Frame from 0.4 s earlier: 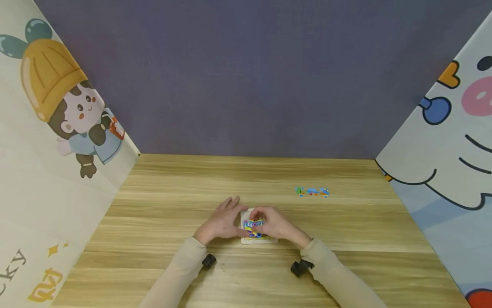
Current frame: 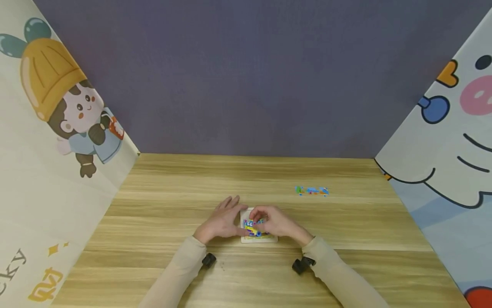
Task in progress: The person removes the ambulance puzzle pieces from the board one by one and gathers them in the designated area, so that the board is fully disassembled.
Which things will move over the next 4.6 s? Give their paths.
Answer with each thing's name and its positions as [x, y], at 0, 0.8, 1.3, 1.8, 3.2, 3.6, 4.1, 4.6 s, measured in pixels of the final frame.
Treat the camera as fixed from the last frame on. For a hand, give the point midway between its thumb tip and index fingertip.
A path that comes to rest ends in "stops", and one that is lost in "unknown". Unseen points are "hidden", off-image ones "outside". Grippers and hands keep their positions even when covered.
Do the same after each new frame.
ambulance windshield puzzle piece: [249, 224] [250, 223] [254, 220] [264, 217] [299, 203] stops
right hand: [253, 226] [254, 223] [259, 221] [269, 216] [306, 203] stops

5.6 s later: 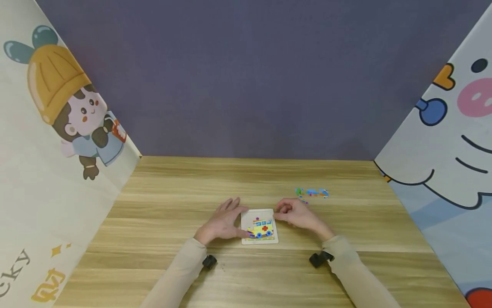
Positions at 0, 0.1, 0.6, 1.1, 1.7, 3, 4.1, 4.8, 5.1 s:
ambulance middle window puzzle piece: [258, 226] [258, 226] [258, 226] [258, 225] [258, 225] [259, 225] [261, 223] [273, 219] [282, 216]
right hand: [277, 215] [274, 216] [262, 220] [258, 226] [259, 227] [260, 227] [262, 222] [278, 218] [288, 215]

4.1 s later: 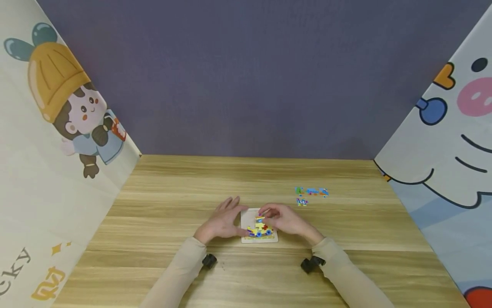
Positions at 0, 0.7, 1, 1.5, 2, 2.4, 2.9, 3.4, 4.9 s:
ambulance middle window puzzle piece: [261, 222] [273, 217] [282, 215] [298, 209] [310, 204] [313, 203] stops
right hand: [262, 221] [278, 217] [288, 214] [304, 208] [317, 202] [320, 201] [320, 201] [316, 200] [275, 224]

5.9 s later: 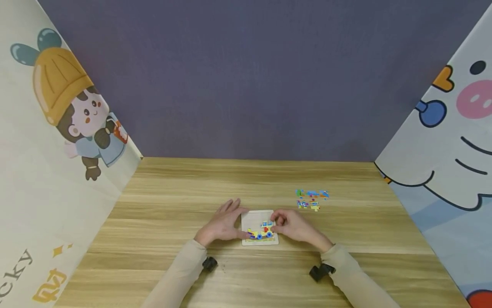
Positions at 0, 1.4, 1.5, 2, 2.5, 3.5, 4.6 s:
red cross puzzle piece: [268, 226] [267, 225] [267, 225] [267, 227] [268, 226] [270, 224] [317, 201]
right hand: [273, 229] [274, 225] [273, 225] [275, 229] [274, 227] [276, 221] [324, 199]

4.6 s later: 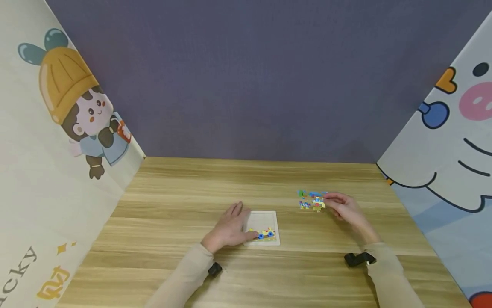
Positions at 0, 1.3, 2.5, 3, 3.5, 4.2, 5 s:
red cross puzzle piece: [319, 202] [327, 205] hidden [329, 207] stops
right hand: [326, 200] [336, 205] [322, 203] [290, 215] [261, 231] [252, 239] [254, 241]

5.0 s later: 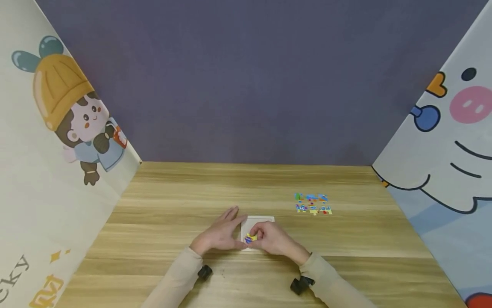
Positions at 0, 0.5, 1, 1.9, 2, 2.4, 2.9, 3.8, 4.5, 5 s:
ambulance front bumper puzzle piece: [250, 240] [249, 240] [254, 237] [275, 227] [277, 226] [283, 225] [293, 223] [303, 220] stops
right hand: [251, 246] [252, 245] [256, 237] [278, 226] [280, 225] [288, 223] [298, 221] [309, 222] [309, 223] [301, 224]

